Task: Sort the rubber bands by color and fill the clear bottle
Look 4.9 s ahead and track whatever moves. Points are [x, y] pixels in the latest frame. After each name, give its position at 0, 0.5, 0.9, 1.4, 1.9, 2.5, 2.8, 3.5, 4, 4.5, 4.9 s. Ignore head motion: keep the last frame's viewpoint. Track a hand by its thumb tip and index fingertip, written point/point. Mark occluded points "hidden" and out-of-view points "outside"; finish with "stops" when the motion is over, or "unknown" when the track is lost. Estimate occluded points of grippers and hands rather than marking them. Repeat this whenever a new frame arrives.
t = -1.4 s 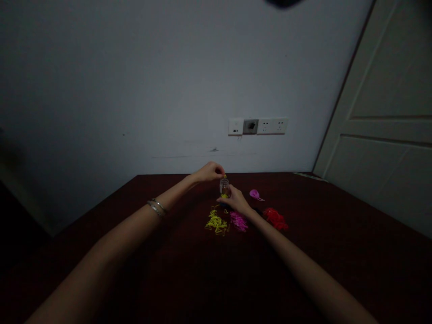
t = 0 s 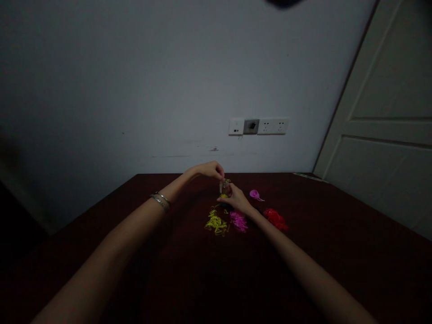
bunch of yellow rubber bands: hidden hidden hidden hidden hidden hidden [217, 219] [217, 217] [219, 215] [218, 202] [223, 174]
left hand: [222, 180]/[223, 181] [221, 178]/[223, 179] [220, 175]/[221, 177] [215, 185]/[215, 187] [212, 189]/[213, 193] [204, 184]/[206, 188] [206, 186]/[208, 190] stops
right hand: [219, 200]/[224, 189] [227, 190]/[229, 174] [231, 189]/[228, 171] [236, 184]/[229, 172] [233, 194]/[226, 194] [219, 228]/[214, 217] [216, 227]/[215, 223] [220, 221]/[216, 222] [222, 219]/[218, 218] [221, 203]/[218, 202] [225, 173]/[223, 174]

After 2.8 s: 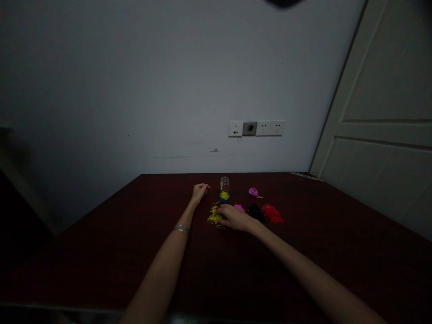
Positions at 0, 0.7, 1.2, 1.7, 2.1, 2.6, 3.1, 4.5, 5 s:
bunch of yellow rubber bands: [218, 215] [218, 213] [220, 212] [220, 199] [224, 173] [224, 177] hidden hidden hidden
right hand: [218, 222]/[216, 219] [221, 217]/[218, 218] [223, 214]/[219, 214] [222, 199]/[219, 199] [225, 172]/[224, 173] [228, 177]/[226, 177] [228, 177]/[225, 176] [222, 172]/[227, 176] [225, 176]/[226, 176]

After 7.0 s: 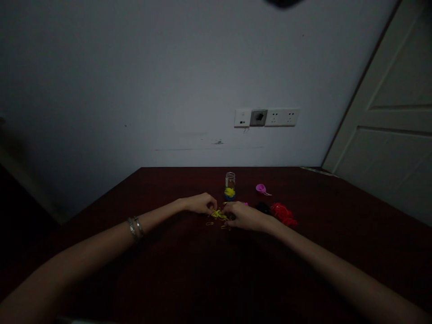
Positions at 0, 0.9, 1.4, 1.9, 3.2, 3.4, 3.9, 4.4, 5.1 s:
bunch of yellow rubber bands: [216, 213] [218, 172] [231, 173] [230, 175] hidden hidden hidden hidden hidden
bunch of yellow rubber bands: hidden hidden hidden hidden hidden hidden [227, 219] [227, 221] [224, 193]
left hand: [212, 214]/[216, 214] [216, 171]/[218, 172] [226, 172]/[229, 173] [226, 172]/[229, 174] [205, 180]/[206, 184] [203, 179]/[205, 182] [204, 182]/[205, 185] stops
right hand: [226, 224]/[221, 218] [236, 192]/[235, 178] [235, 194]/[234, 179] [236, 193]/[233, 178] [238, 205]/[232, 207] [233, 207]/[226, 208] [233, 226]/[226, 220] [235, 222]/[229, 227] [230, 197]/[227, 188]

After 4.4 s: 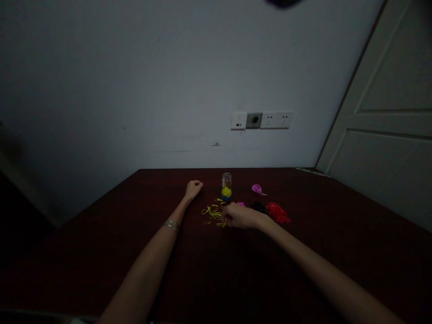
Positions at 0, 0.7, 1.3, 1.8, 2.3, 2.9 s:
bunch of yellow rubber bands: [223, 221] [221, 193] [223, 170] [226, 178] hidden hidden
left hand: [202, 184]/[204, 187] [201, 185]/[203, 187] [200, 185]/[203, 187] [200, 185]/[203, 187] [209, 194]/[214, 193] [211, 205]/[220, 204]
right hand: [232, 222]/[226, 227] [226, 197]/[224, 188] [227, 172]/[226, 165] [226, 171]/[227, 168] [233, 175]/[232, 175] [241, 200]/[239, 200]

